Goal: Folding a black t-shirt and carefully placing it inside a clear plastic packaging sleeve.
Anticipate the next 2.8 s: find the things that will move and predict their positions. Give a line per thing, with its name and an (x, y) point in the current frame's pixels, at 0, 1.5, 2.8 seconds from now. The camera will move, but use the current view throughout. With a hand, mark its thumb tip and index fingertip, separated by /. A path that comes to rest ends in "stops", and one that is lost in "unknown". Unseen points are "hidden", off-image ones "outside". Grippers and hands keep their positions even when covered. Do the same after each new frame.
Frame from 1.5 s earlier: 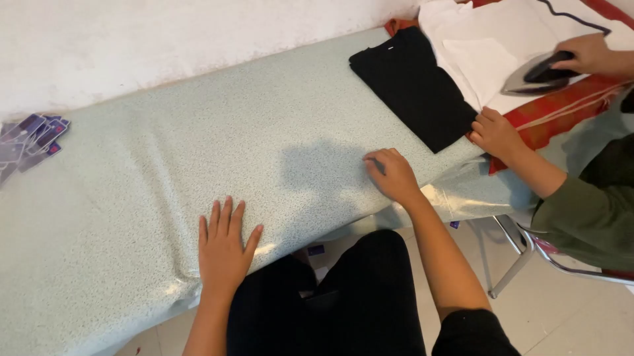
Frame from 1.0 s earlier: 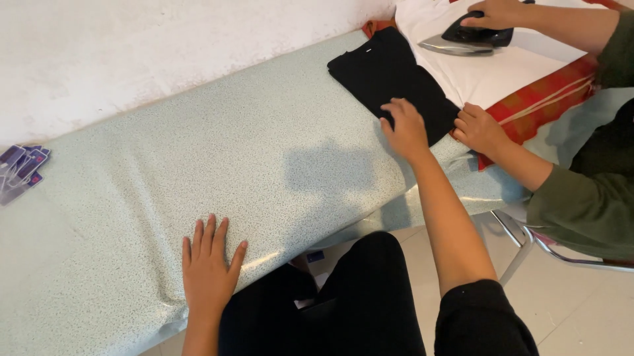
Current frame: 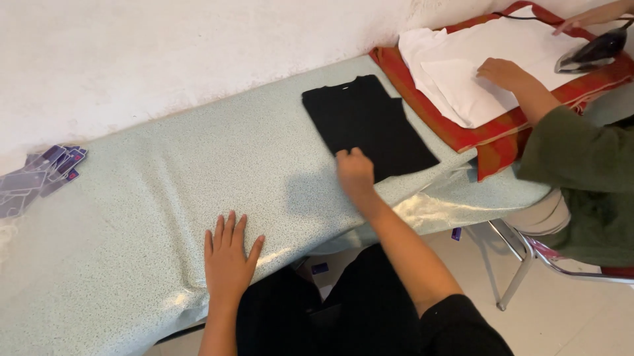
black t-shirt: (369, 131) (251, 222) (260, 217)
left hand: (263, 239)/(243, 216) (259, 227)/(235, 209) (203, 179)/(198, 181)
right hand: (346, 161)/(345, 163) (281, 212)/(278, 188) (281, 144)/(289, 153)

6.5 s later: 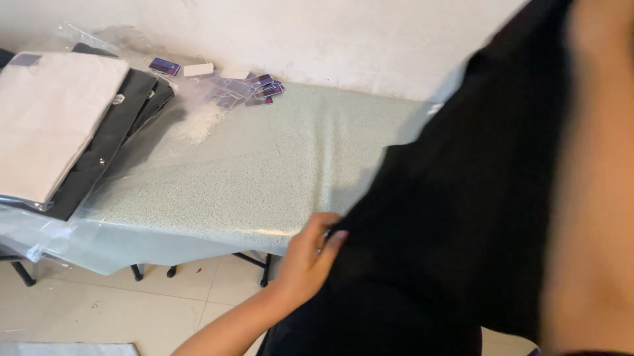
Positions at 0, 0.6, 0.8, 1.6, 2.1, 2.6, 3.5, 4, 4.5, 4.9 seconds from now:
black t-shirt: (466, 203) (319, 199) (311, 213) (305, 223) (349, 235) (357, 225) (386, 200) (388, 189) (391, 187) (395, 182)
left hand: (343, 235)/(340, 223) (284, 207)/(260, 183) (320, 194)/(313, 173) (324, 184)/(318, 161) (330, 174)/(316, 154) (336, 193)/(321, 169) (340, 119)/(321, 104) (330, 100)/(324, 86) (326, 161)/(313, 138) (327, 183)/(313, 160)
right hand: outside (413, 200)/(424, 181) (417, 209)/(429, 195) (383, 288)/(385, 290) (548, 274)/(546, 254) (474, 232)/(488, 219) (464, 131)/(482, 123) (469, 120)/(488, 106) (488, 181)/(501, 169) (494, 198)/(515, 184)

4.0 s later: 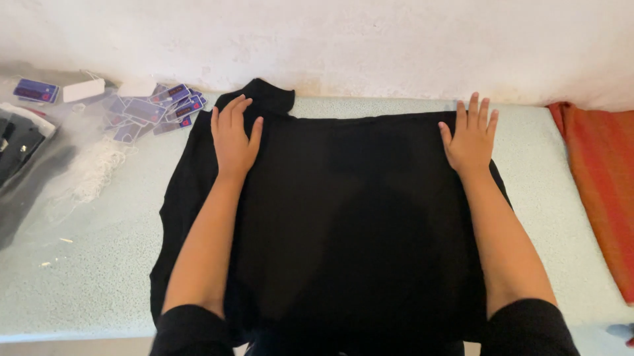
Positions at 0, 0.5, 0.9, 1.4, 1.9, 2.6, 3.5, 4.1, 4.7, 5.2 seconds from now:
left hand: (261, 118)/(250, 101) (265, 198)/(248, 167) (262, 240)/(241, 211) (234, 260)/(205, 232) (189, 271)/(160, 245) (235, 348)/(230, 325) (175, 275)/(200, 256) (386, 316)/(387, 281) (314, 351)/(314, 334) (176, 309)/(167, 309)
right hand: (439, 122)/(461, 101) (465, 198)/(479, 178) (472, 224)/(496, 202) (481, 256)/(504, 234) (534, 273)/(547, 254) (557, 328)/(556, 325) (549, 256)/(549, 258) (404, 271)/(412, 246) (481, 260)/(497, 239) (259, 313)/(252, 284)

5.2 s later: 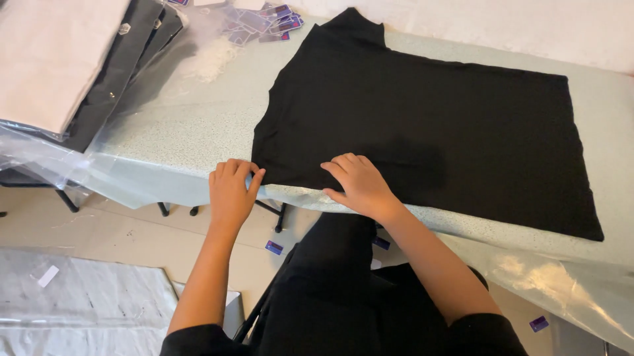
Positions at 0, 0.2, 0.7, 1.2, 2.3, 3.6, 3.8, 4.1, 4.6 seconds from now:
left hand: (264, 173)/(256, 174) (270, 178)/(256, 175) (266, 168)/(253, 178) (262, 162)/(246, 166) (280, 143)/(275, 109) (320, 150)/(325, 124) (333, 157)/(323, 129) (329, 161)/(322, 131) (315, 158)/(311, 138)
right hand: (327, 191)/(326, 168) (326, 174)/(325, 163) (341, 106)/(344, 103) (347, 105)/(351, 101) (352, 156)/(352, 153) (322, 185)/(325, 149) (341, 198)/(342, 165) (490, 173)/(512, 158) (525, 177)/(538, 167)

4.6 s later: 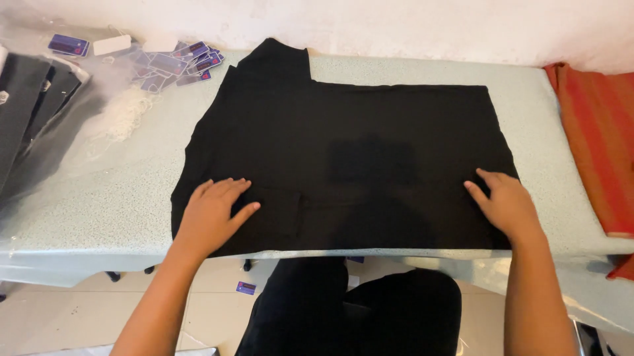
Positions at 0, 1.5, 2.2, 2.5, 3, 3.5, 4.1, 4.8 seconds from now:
black t-shirt: (347, 166) (345, 186) (349, 186) (347, 186) (355, 183) (355, 178) (353, 180) (359, 184)
left hand: (256, 206)/(249, 183) (217, 137)/(225, 135) (237, 191)/(233, 180) (245, 196)/(242, 178) (233, 182)/(232, 177) (278, 212)/(267, 187) (261, 229)/(256, 190) (229, 177)/(223, 171)
right hand: (468, 184)/(478, 170) (496, 141)/(494, 130) (501, 185)/(494, 176) (501, 203)/(499, 199) (520, 201)/(520, 201) (467, 201)/(487, 182) (472, 204)/(494, 182) (291, 151)/(300, 135)

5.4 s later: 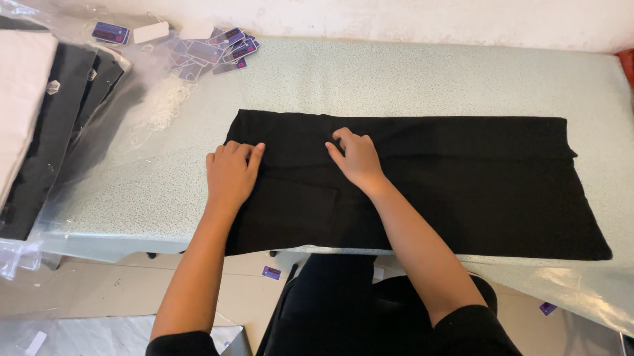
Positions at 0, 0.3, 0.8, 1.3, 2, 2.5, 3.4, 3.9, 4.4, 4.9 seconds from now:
black t-shirt: (401, 183) (400, 184) (405, 183) (407, 185) (409, 184) (401, 186) (389, 217) (475, 195) (436, 188) (423, 195)
left hand: (263, 147)/(254, 157) (271, 152)/(266, 150) (260, 157)/(245, 113) (295, 167)/(285, 140) (169, 225)/(167, 217) (216, 240)/(225, 259) (226, 234)/(238, 218) (494, 114)/(449, 76) (403, 177)/(383, 149) (367, 150)/(355, 144)
right hand: (329, 145)/(334, 139) (327, 147)/(333, 143) (333, 144)/(328, 129) (311, 167)/(303, 148) (312, 158)/(314, 122) (282, 233)/(272, 177) (295, 322)/(263, 304) (567, 229)/(541, 199) (516, 183)/(509, 169) (475, 151)/(478, 143)

